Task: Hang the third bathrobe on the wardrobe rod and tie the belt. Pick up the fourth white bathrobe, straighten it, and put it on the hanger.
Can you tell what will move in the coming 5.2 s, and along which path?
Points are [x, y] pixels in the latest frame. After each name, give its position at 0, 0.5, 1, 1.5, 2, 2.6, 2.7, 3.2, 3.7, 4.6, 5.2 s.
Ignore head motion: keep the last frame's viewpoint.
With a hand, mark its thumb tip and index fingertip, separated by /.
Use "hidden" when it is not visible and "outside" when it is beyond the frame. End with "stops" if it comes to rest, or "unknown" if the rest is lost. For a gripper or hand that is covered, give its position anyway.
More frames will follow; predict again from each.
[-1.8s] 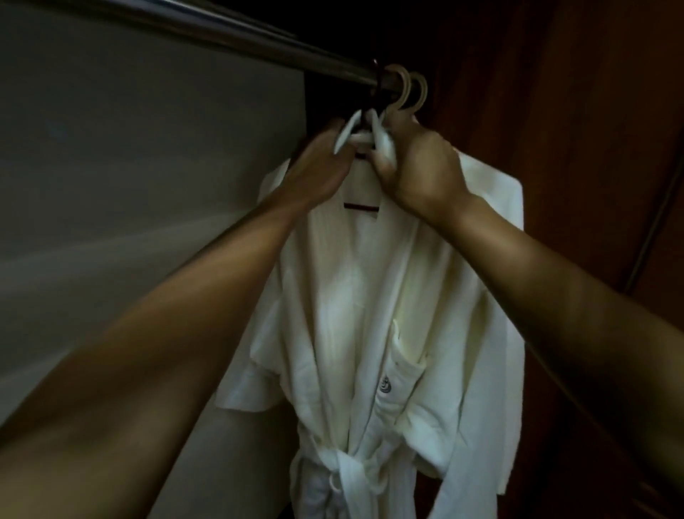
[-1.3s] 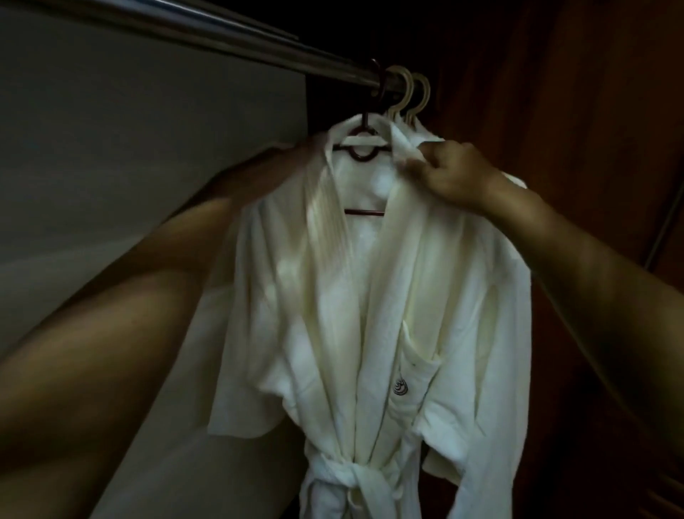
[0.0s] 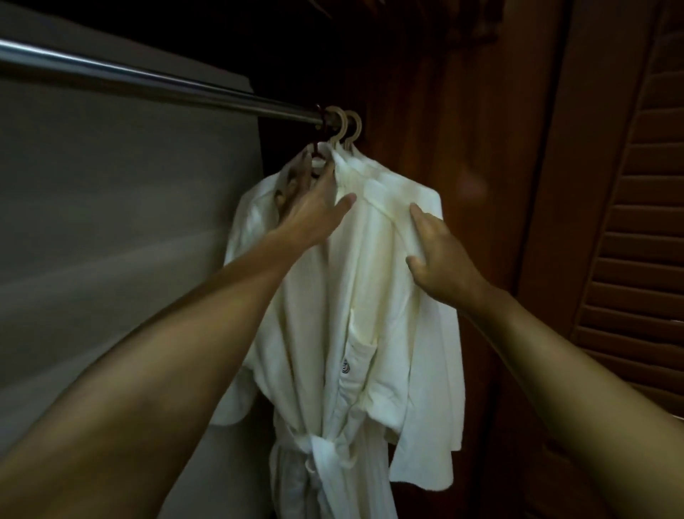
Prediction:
white bathrobe: [337, 337] [323, 331] [323, 331] hidden hidden hidden hidden hidden hidden hidden hidden
left hand: [353, 193]/[330, 150] [414, 262]/[394, 222] outside unknown
right hand: [409, 256]/[418, 203] [575, 346]/[579, 301] outside unknown

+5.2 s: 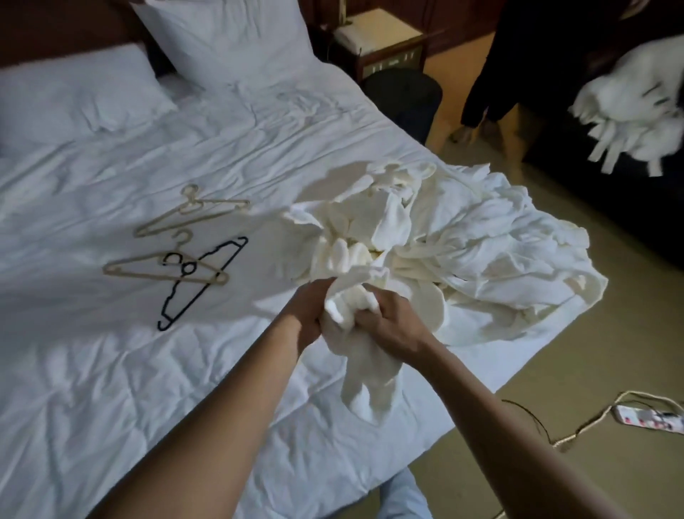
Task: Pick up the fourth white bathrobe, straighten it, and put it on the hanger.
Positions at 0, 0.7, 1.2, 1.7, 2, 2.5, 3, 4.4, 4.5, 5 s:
white bathrobe: [363, 310] [214, 426] [253, 369] [275, 396] [249, 429] outside outside outside outside outside
left hand: [341, 281]/[352, 286] [140, 452]/[150, 439] [216, 370]/[202, 367] [223, 380]/[234, 372] [163, 424]/[157, 418] outside/[178, 518] outside outside outside outside
right hand: [358, 313]/[350, 309] [288, 317]/[291, 309] [264, 414]/[243, 415] [315, 372]/[304, 309] [288, 369]/[283, 362] outside outside/[198, 515] [219, 443]/[219, 402] [246, 447]/[267, 407] [170, 501]/[173, 506]

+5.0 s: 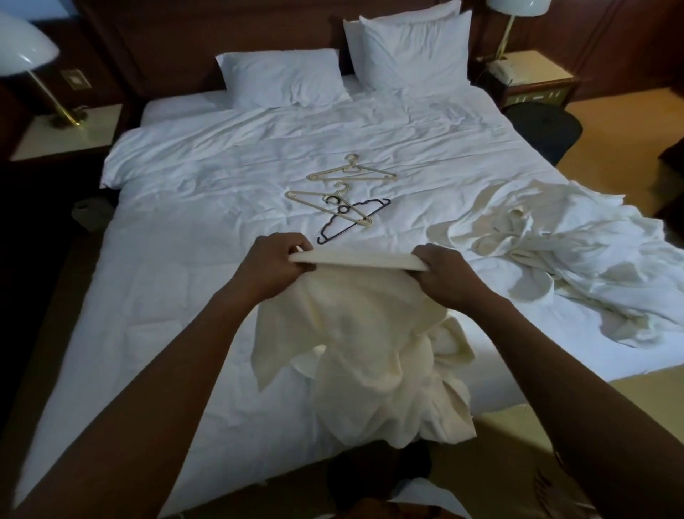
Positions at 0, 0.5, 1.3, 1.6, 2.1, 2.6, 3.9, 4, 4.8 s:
white bathrobe: [369, 342] [367, 346] [360, 341] [358, 355] [351, 340] [378, 360] [380, 344] [377, 332] [381, 252]
left hand: [315, 266]/[312, 261] [240, 271]/[258, 257] [282, 239]/[299, 223] [289, 277]/[296, 264] [260, 250]/[264, 251] [366, 278]/[361, 260] [337, 252]/[347, 253] [342, 233]/[347, 240] [342, 173]/[335, 184]
right hand: [411, 272]/[414, 273] [445, 294]/[450, 286] [447, 316]/[444, 318] [409, 312]/[415, 300] [437, 307]/[430, 317] [370, 247]/[379, 264] [408, 265]/[410, 259] [420, 258]/[423, 255] [420, 161]/[429, 173]

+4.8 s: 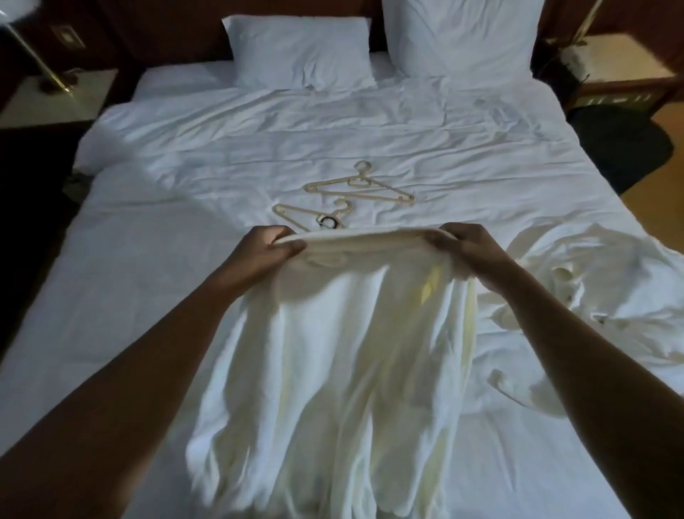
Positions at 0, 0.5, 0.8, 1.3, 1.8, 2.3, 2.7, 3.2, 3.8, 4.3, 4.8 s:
white bathrobe: [342, 375] [343, 366] [348, 365] [347, 365] [328, 382] [330, 378] [332, 371] [334, 371] [330, 376] [330, 372] [330, 388]
beige plastic hanger: [315, 216] [315, 216] [320, 229] [323, 235] [336, 335] [318, 319] [316, 315] [324, 306] [330, 303] [323, 303] [324, 314]
left hand: [304, 241]/[295, 254] [311, 286]/[307, 283] [315, 293]/[305, 292] [302, 295]/[304, 294] [295, 285]/[297, 285] [319, 291]/[318, 288] [315, 288]/[317, 285] [324, 302]/[317, 295] [269, 327]/[263, 332] [301, 343]/[308, 328] [292, 330]/[283, 331]
right hand: [427, 233]/[438, 253] [392, 278]/[390, 273] [352, 260]/[359, 244] [354, 268]/[363, 250] [391, 368]/[379, 334] [356, 346]/[350, 322] [369, 327]/[349, 301] [373, 324]/[360, 296] [346, 306]/[354, 289] [339, 306]/[341, 289] [380, 296]/[396, 292]

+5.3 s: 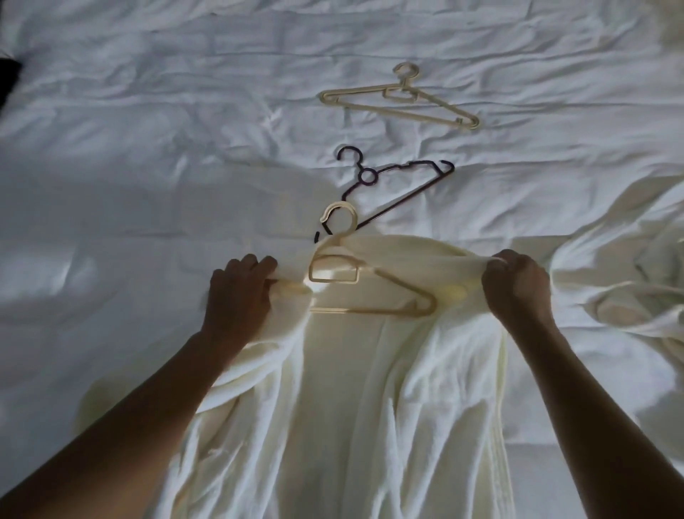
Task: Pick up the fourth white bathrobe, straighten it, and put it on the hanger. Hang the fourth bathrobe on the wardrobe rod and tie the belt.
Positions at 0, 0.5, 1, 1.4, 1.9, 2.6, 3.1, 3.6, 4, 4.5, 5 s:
white bathrobe: [337, 396] [334, 423] [346, 393] hidden hidden hidden hidden hidden hidden hidden hidden
beige plastic hanger: [340, 284] [337, 296] [368, 226] hidden hidden hidden hidden hidden hidden hidden hidden
left hand: [262, 286]/[267, 273] [277, 302]/[276, 307] [279, 232]/[281, 212] unknown
right hand: [502, 264]/[489, 271] [393, 340]/[400, 319] [446, 244]/[476, 187] unknown

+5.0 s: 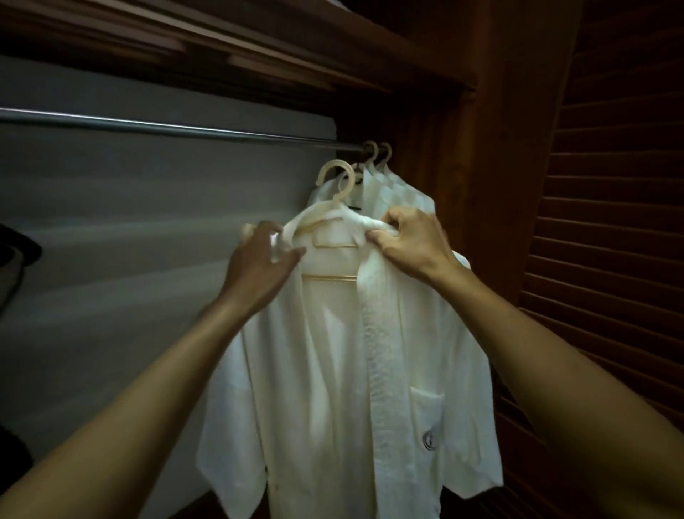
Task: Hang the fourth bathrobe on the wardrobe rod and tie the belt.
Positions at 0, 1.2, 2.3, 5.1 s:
white bathrobe: [347, 364] [337, 264] [328, 275] [335, 273]
beige plastic hanger: [335, 242] [331, 187] [324, 187] [334, 186]
left hand: [303, 249]/[284, 237] [292, 200]/[303, 185] [333, 209]/[330, 210] [303, 202]/[300, 187]
right hand: [369, 230]/[381, 235] [352, 181]/[352, 176] [380, 228]/[387, 227] [357, 180]/[351, 169]

